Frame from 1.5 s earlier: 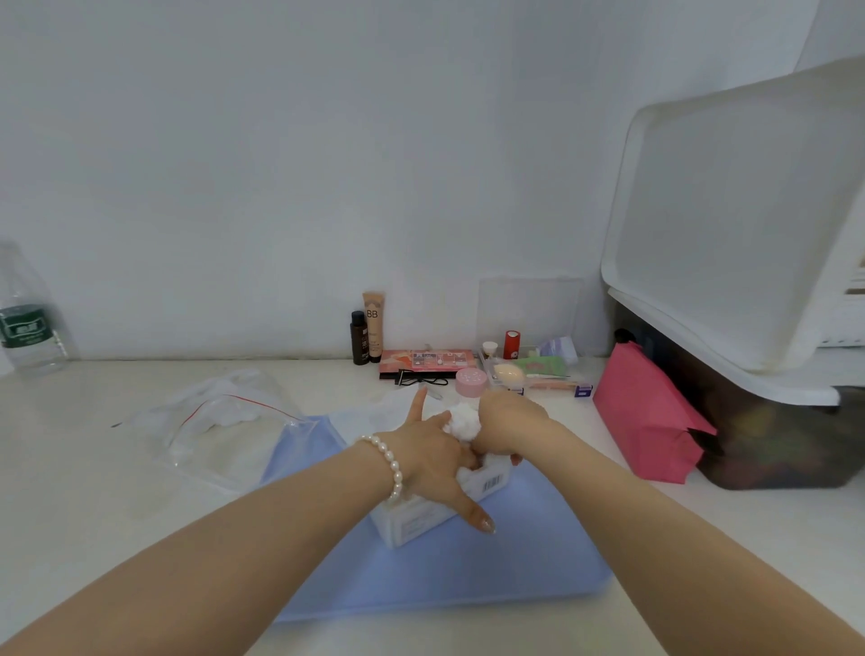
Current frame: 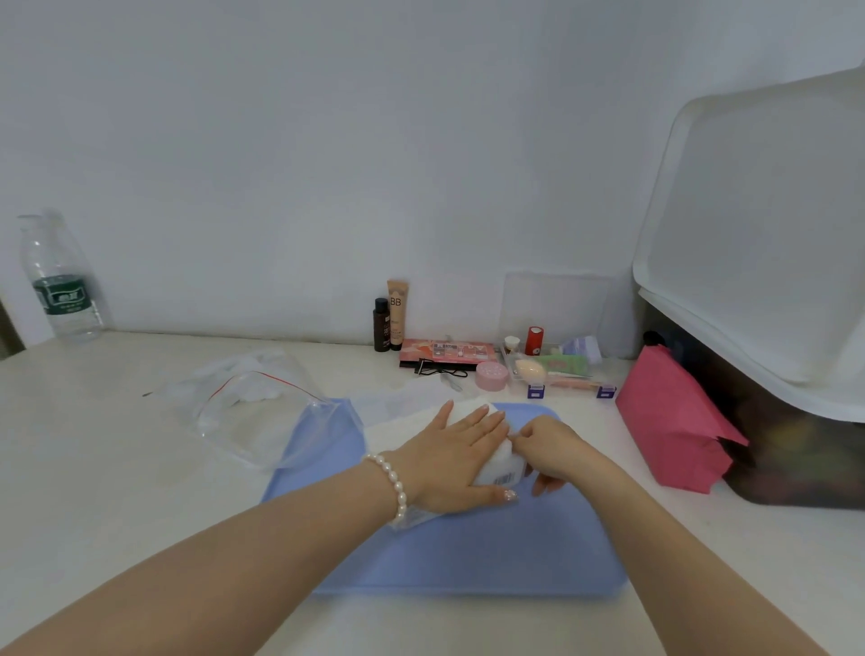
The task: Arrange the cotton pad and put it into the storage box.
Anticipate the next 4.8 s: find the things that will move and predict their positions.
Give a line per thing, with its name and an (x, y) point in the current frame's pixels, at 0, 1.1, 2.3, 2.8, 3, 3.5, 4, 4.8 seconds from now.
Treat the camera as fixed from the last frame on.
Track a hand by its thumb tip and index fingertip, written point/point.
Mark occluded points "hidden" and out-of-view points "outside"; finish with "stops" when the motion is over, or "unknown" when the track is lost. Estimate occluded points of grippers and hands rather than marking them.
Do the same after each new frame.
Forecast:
clear zip bag with red seal: (251, 408) (258, 409) (285, 373) (277, 379) (278, 380) (301, 426) (281, 421) (281, 421)
stack of white cotton pads: hidden hidden hidden hidden hidden (279, 409) (422, 402) (396, 407)
left hand: (512, 490)/(507, 417) (222, 400)/(226, 381) (243, 342)/(250, 343) (245, 346)/(253, 349) (240, 347)/(251, 348) (252, 391)/(260, 371) (427, 403)/(405, 365) (377, 400)/(400, 403)
right hand: (509, 436)/(514, 460) (256, 436)/(243, 446) (273, 392)/(276, 381) (269, 383)/(271, 386) (263, 395)/(264, 389) (288, 409)/(281, 413) (416, 405)/(428, 389) (423, 413)/(434, 415)

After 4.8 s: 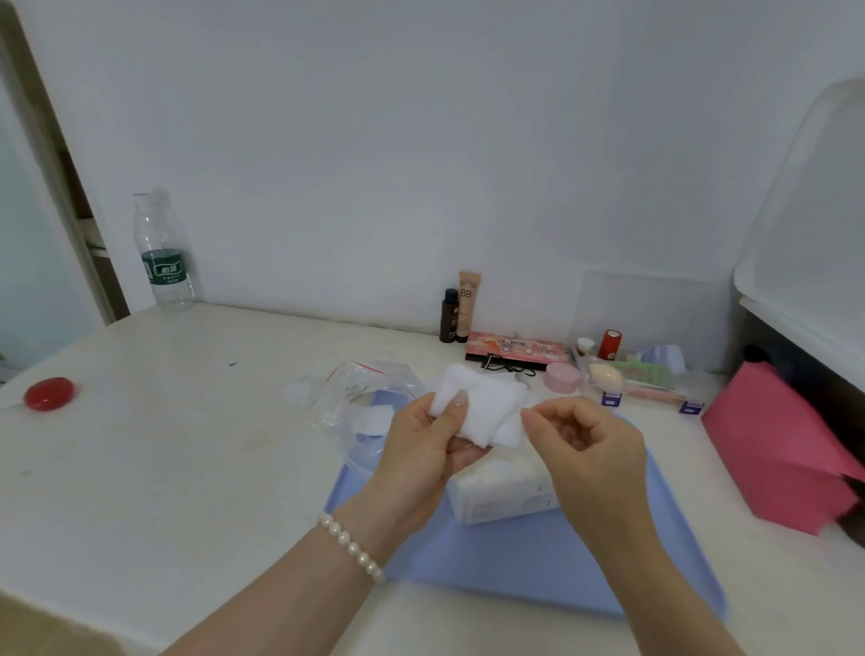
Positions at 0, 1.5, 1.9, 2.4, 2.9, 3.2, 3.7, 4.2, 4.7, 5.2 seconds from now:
stack of white cotton pads: (481, 403) (456, 454) (339, 470) (334, 474) (342, 469) (426, 453) (509, 484) (554, 473) (634, 429) (614, 428)
single white cotton pad: (372, 419) (372, 419) (372, 419) (379, 432) (389, 449) (467, 444) (510, 482) (555, 473) (635, 429) (615, 428)
left hand: (463, 394)/(484, 399) (450, 438)/(468, 441) (344, 466)/(348, 457) (340, 467)/(344, 455) (345, 465)/(349, 454) (437, 467)/(444, 440) (480, 495)/(527, 469) (555, 456)/(562, 454) (604, 441)/(601, 437) (599, 517)/(579, 472)
right hand: (515, 412)/(527, 416) (468, 453)/(475, 436) (384, 429)/(367, 419) (373, 419)/(376, 419) (412, 478)/(396, 470) (473, 450)/(459, 411) (515, 487)/(512, 438) (556, 468)/(557, 466) (616, 426)/(634, 404) (617, 436)/(622, 400)

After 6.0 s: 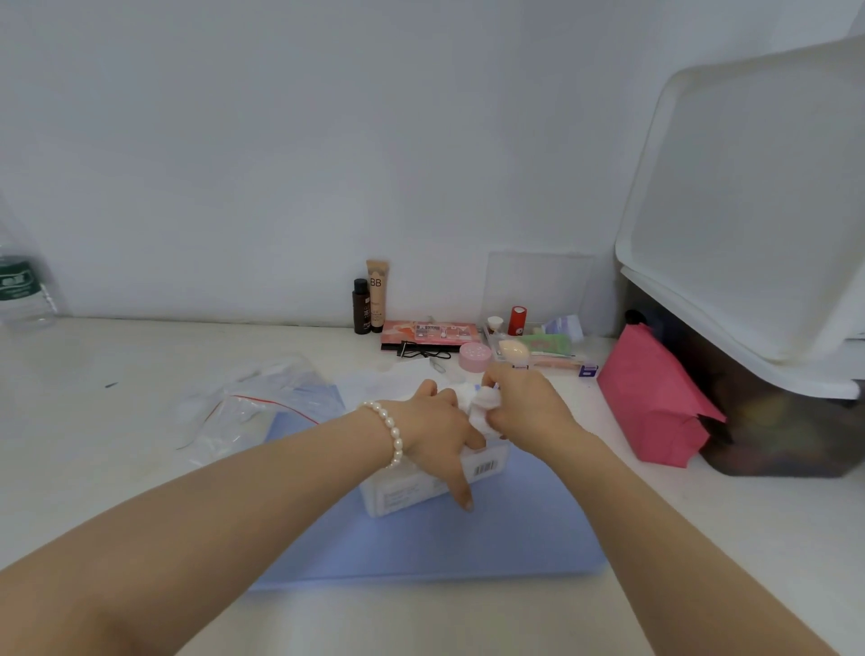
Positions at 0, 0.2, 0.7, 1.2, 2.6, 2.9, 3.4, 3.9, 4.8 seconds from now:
white cotton pad storage box with hinged lid: (430, 464) (429, 466) (425, 470) (426, 469) (407, 452) (411, 456) (398, 455) (411, 446) (430, 434)
stack of white cotton pads: (485, 406) (470, 404) (481, 411) (469, 411) hidden hidden hidden hidden hidden
single white cotton pad: (485, 406) (470, 404) (481, 411) (469, 411) hidden hidden hidden hidden hidden
left hand: (481, 502)/(476, 453) (477, 507)/(482, 452) (476, 512)/(469, 460) (471, 513)/(475, 455) (481, 509)/(480, 416) (418, 421)/(410, 360) (334, 406)/(324, 375) (345, 368)/(365, 392) (377, 421)/(382, 427)
right hand: (501, 409)/(485, 389) (481, 417)/(477, 396) (482, 402)/(492, 403) (475, 418)/(486, 430) (481, 447)/(485, 448) (497, 436)/(491, 444) (411, 419)/(434, 383) (460, 372)/(458, 389) (482, 409)/(489, 389)

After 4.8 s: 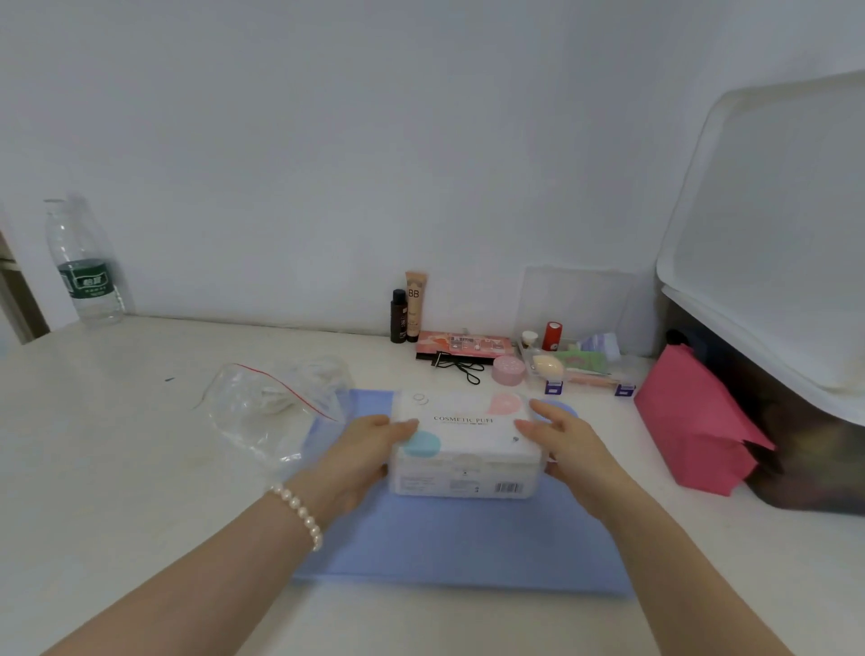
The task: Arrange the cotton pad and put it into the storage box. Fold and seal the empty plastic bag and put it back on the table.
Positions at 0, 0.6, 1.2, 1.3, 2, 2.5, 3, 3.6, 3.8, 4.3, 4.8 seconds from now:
clear zip bag with red seal: (277, 406) (277, 406) (277, 406) (249, 416) (374, 390) (360, 382) (363, 385) (320, 378) (301, 357) (299, 328) (282, 282)
white cotton pad storage box with hinged lid: (465, 442) (461, 427) (437, 429) stops
left hand: (414, 427)/(417, 433) (415, 410)/(409, 422) (210, 490)/(192, 441) (223, 469)/(181, 403) (306, 438)/(315, 404) (304, 434)/(278, 423) (306, 436)/(285, 419) (275, 469)/(273, 442) (267, 453)/(268, 429) (265, 429)/(257, 411) (250, 369)/(264, 370)
right hand: (516, 422)/(524, 403) (491, 411)/(530, 385) (318, 462)/(311, 423) (301, 419)/(310, 416) (386, 225)/(388, 226) (353, 180)/(377, 207) (317, 278)/(333, 268) (345, 200)/(382, 215) (395, 266)/(399, 271) (377, 137)/(388, 161) (346, 319)/(347, 332)

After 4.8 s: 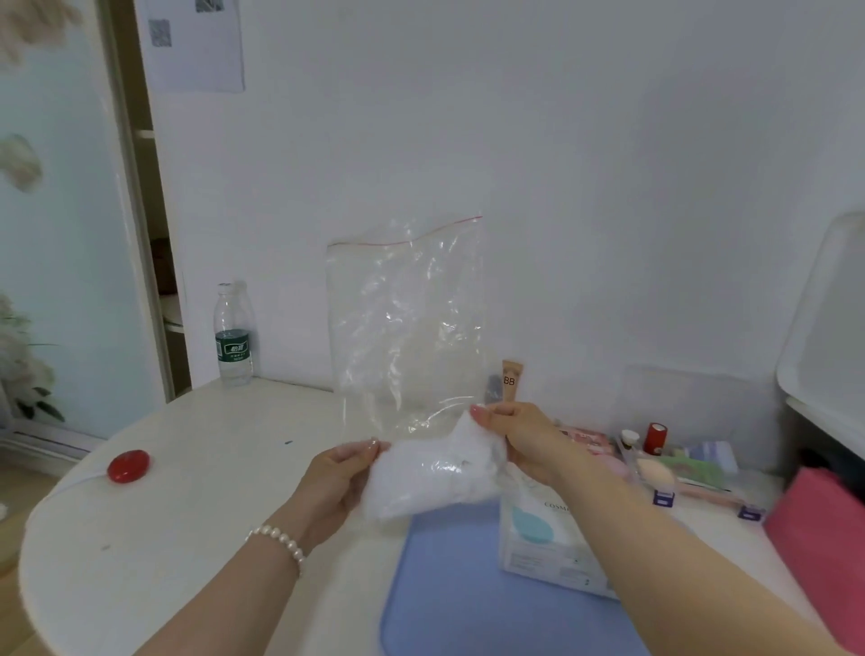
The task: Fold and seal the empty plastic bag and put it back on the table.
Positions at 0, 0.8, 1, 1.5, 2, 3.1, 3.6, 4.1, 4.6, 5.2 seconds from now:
clear zip bag with red seal: (415, 372) (409, 423) (406, 487) (398, 527) (404, 505) (418, 494) (421, 511) (406, 530) (408, 536) (416, 534)
left hand: (378, 448)/(390, 450) (352, 418)/(354, 420) (347, 481)/(347, 491) (333, 561)/(335, 568) (339, 508)/(327, 514) (338, 432)/(348, 440) (329, 437)/(336, 450) (408, 419)/(388, 404) (445, 447)/(447, 447) (446, 451)/(444, 457)
right hand: (468, 410)/(466, 422) (463, 417)/(479, 417) (458, 491)/(467, 481) (456, 527)/(463, 530) (466, 482)/(475, 493) (499, 408)/(491, 422) (502, 424)/(503, 439) (468, 433)/(467, 436) (458, 431)/(456, 447) (474, 435)/(479, 449)

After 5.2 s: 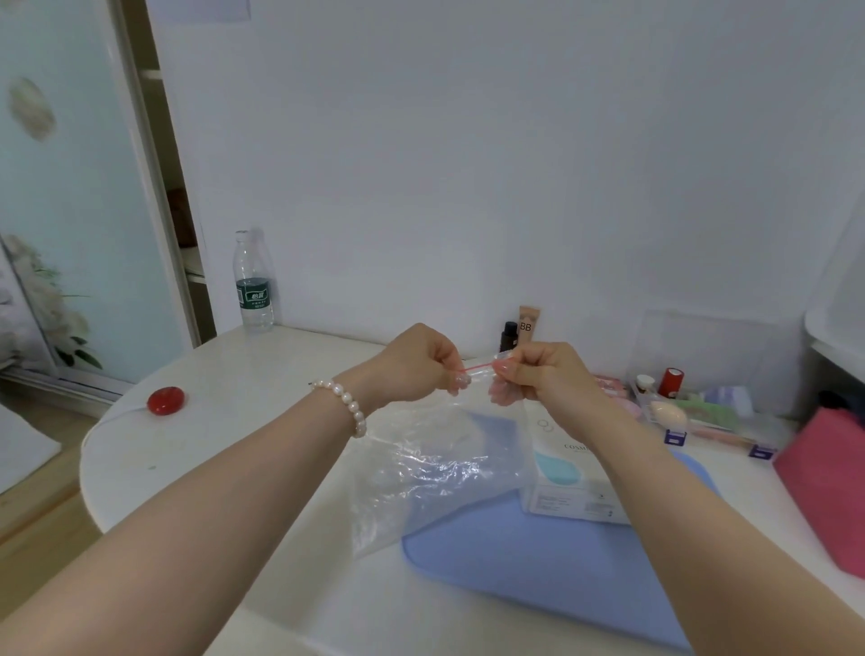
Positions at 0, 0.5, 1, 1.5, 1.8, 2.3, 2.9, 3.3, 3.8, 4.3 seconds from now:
clear zip bag with red seal: (435, 456) (432, 462) (436, 462) (437, 465) (443, 462) (453, 460) (445, 466) (431, 460) (403, 467) (392, 467)
left hand: (463, 382)/(462, 386) (460, 390)/(455, 396) (452, 395)/(447, 396) (448, 398)/(446, 397) (422, 399)/(415, 400) (435, 391)/(426, 389) (395, 402)/(389, 402) (347, 409)/(348, 404) (363, 421)/(355, 418) (294, 474)/(351, 426)
right hand: (491, 366)/(496, 379) (478, 376)/(488, 384) (476, 379)/(490, 392) (452, 393)/(466, 408) (469, 397)/(476, 407) (447, 394)/(451, 399) (456, 407)/(466, 414) (455, 387)/(457, 382) (419, 442)/(417, 411) (445, 488)/(415, 428)

